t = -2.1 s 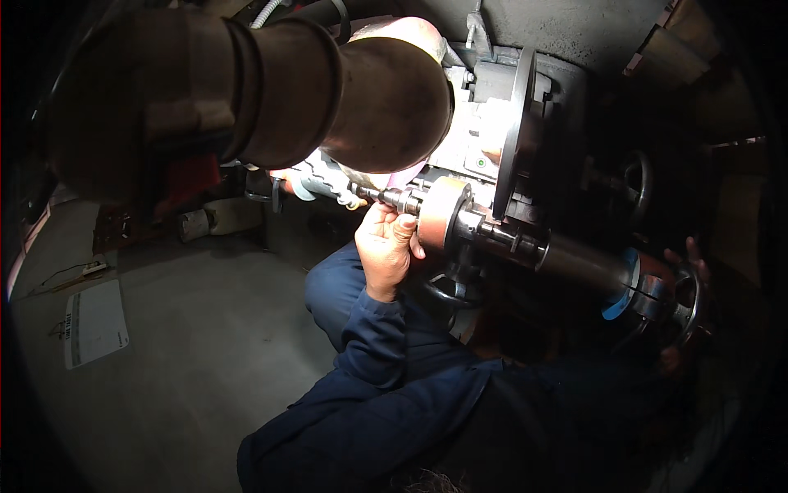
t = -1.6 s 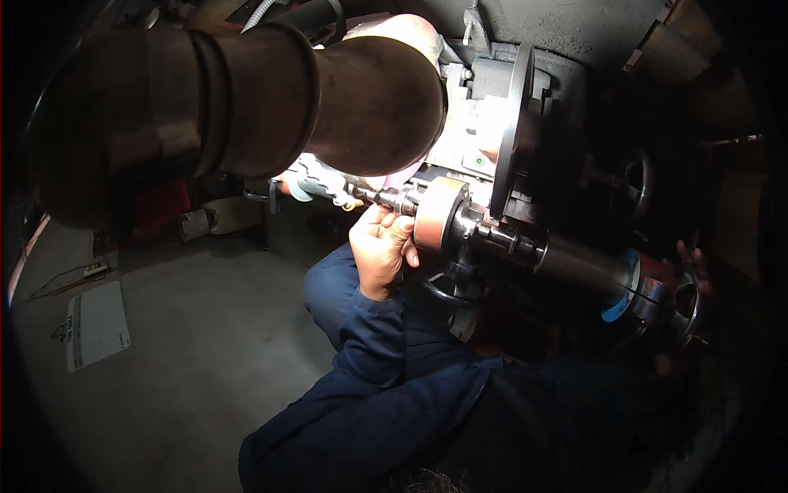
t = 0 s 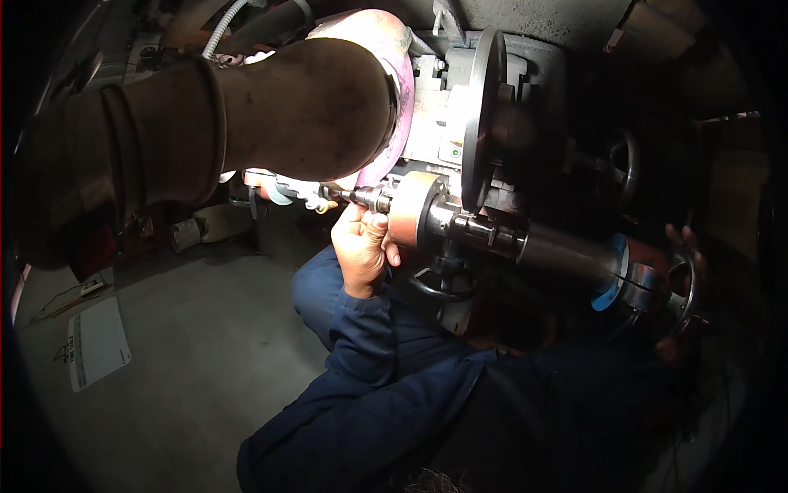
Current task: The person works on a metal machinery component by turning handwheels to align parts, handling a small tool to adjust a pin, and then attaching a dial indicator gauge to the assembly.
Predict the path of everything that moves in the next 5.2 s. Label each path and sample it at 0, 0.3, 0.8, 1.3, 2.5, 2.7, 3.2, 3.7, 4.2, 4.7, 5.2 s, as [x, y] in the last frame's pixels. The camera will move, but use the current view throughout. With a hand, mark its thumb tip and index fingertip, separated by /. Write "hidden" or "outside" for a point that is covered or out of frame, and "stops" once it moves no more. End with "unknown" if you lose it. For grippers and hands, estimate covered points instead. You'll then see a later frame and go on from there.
left hand: [379, 214]/[384, 197] [362, 204]/[382, 201] [332, 189]/[367, 200] [331, 190]/[368, 214] [339, 197]/[364, 206] [360, 197]/[375, 210] [359, 196]/[376, 210] [360, 195]/[375, 208] [358, 196]/[376, 205] [361, 197]/[377, 205] [365, 196]/[381, 202]
right hand: [670, 334]/[697, 253] [693, 276]/[695, 232] [700, 263]/[683, 230] [690, 308]/[692, 248] [679, 298]/[683, 233] [679, 298]/[684, 235] [681, 296]/[683, 234] [688, 297]/[686, 237] [706, 299]/[702, 241] [698, 259]/[683, 219] [684, 315]/[691, 307]

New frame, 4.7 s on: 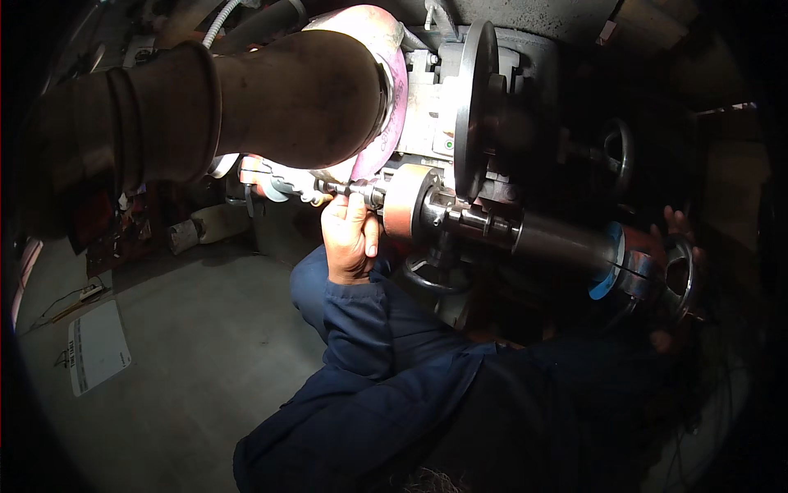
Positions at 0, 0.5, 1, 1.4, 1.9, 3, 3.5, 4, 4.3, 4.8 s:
chrome spoked handwheel: [678, 279] [679, 281] [678, 281] [682, 279] [682, 283] [681, 277] [672, 280] [651, 279] [654, 283] [655, 298]
round metal adjustment knob: hidden hidden hidden hidden hidden hidden [249, 175] [243, 196] [229, 217] [222, 246]
small stepped steel shaft: [348, 190] [348, 189] [346, 191] [352, 188] [350, 192] [360, 206] stops
left hand: [354, 192]/[370, 200] [358, 191]/[374, 197] [354, 193]/[369, 206] [355, 193]/[368, 205] [325, 194]/[358, 210] [253, 227]/[277, 225] [244, 165]/[249, 134] [264, 139]/[274, 129] [253, 164]/[249, 145] [246, 184]/[244, 158]
right hand: [695, 247]/[678, 207] [682, 303]/[690, 295] [687, 275]/[690, 253] [670, 334]/[693, 233] [681, 312]/[689, 225] [705, 276]/[694, 238] [678, 254]/[705, 193] [635, 228]/[646, 229] [635, 242]/[644, 229] [626, 268]/[633, 243]

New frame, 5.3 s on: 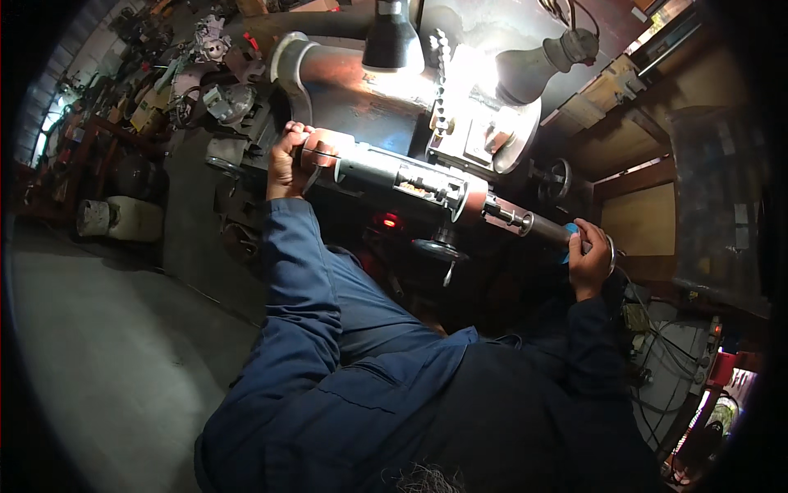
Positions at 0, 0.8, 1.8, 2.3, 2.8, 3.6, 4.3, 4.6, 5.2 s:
dial indicator on red-armed magnetic stand: hidden hidden [620, 334] [673, 345] [539, 250] [410, 149] [406, 146] [399, 143] [397, 140]
round metal adjustment knob: [298, 144] hidden hidden hidden [294, 165] [294, 165] [294, 165] hidden hidden
left hand: [302, 138]/[295, 131] [376, 192]/[378, 162] [350, 238]/[353, 206] [512, 339]/[534, 315] [511, 239]/[550, 237] [331, 172]/[348, 144] [345, 169]/[349, 166] [369, 129]/[365, 110] [376, 128]/[378, 117]
right hand: [578, 235]/[579, 222] [572, 312]/[595, 305] [607, 334]/[624, 345] [665, 343]/[678, 340] [586, 283]/[606, 259] [422, 168]/[433, 153] [414, 167]/[439, 133] [404, 161]/[427, 125] [401, 165]/[427, 126]

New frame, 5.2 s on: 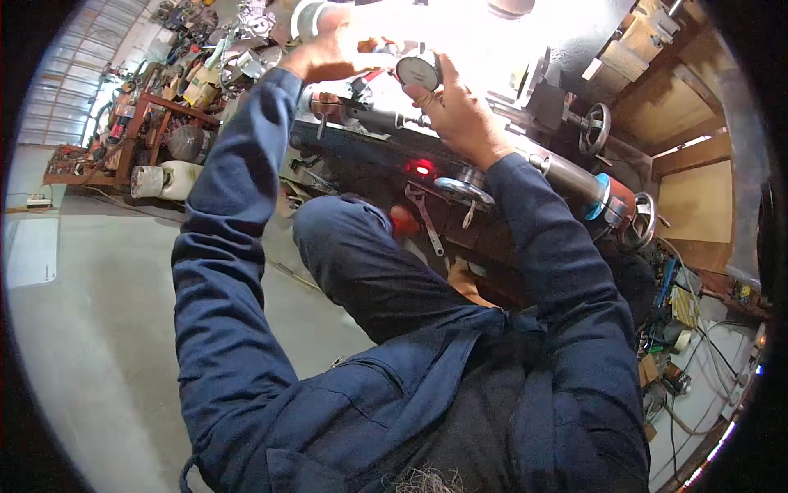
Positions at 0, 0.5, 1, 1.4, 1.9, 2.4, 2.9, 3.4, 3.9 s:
dial indicator on red-armed magnetic stand: [409, 70] [408, 60] [417, 58] [431, 58] [430, 62] [431, 60] [424, 65] [409, 64] [415, 63]
left hand: [386, 61]/[391, 52] [360, 108]/[368, 73] [367, 80]/[366, 70] [397, 47]/[395, 40] [394, 39]/[392, 32] [396, 38]/[399, 27] [400, 36]/[401, 24] [401, 41]/[400, 25] [415, 44]/[412, 29]
right hand: [408, 89]/[440, 56] [406, 73]/[433, 47] [409, 68]/[425, 46] [413, 57]/[405, 57] [415, 88]/[401, 62] [417, 94]/[401, 63] [413, 93]/[396, 59] [409, 74]/[387, 60] [402, 70]/[397, 75]

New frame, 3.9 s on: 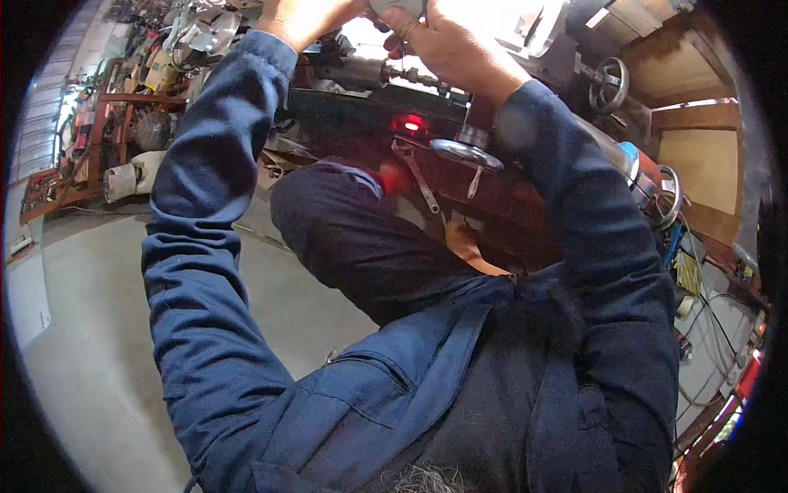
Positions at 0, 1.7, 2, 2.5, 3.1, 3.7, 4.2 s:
dial indicator on red-armed magnetic stand: [389, 7] [402, 4] [367, 12] [375, 5] stops
round metal adjustment knob: hidden hidden hidden [265, 64] [282, 60] stops
left hand: outside [319, 51]/[332, 13] [319, 53]/[324, 14] [238, 23]/[254, 22] [269, 26]/[294, 40] [293, 35]/[303, 47] [289, 32]/[308, 44]
right hand: [373, 17]/[367, 25] [403, 57]/[434, 57] [550, 37]/[545, 24] [696, 188]/[685, 181] [676, 228]/[671, 226] [671, 219]/[669, 222] [675, 189]/[669, 182]

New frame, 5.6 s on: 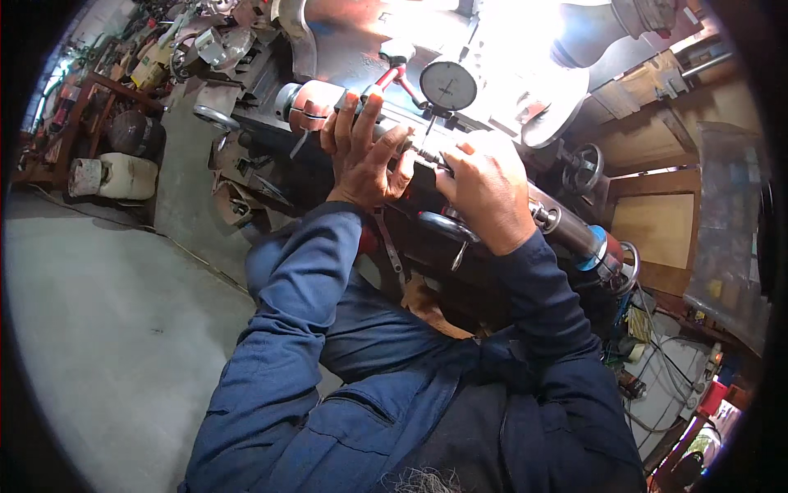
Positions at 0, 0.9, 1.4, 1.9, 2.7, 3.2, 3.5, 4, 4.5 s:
left hand: [407, 150]/[409, 130] [272, 83]/[291, 76] [282, 92]/[296, 59] [289, 72]/[300, 73] [276, 59]/[308, 80] [296, 45]/[331, 88] [291, 52]/[319, 91] [289, 84]/[306, 86] [409, 166]/[410, 138]
right hand: [448, 171]/[453, 160] [449, 173]/[452, 155] [659, 242]/[660, 227] [617, 275]/[615, 268] [621, 267]/[619, 258] [647, 262]/[638, 262] [631, 246]/[621, 249] [502, 186]/[521, 150] [446, 174]/[459, 157]

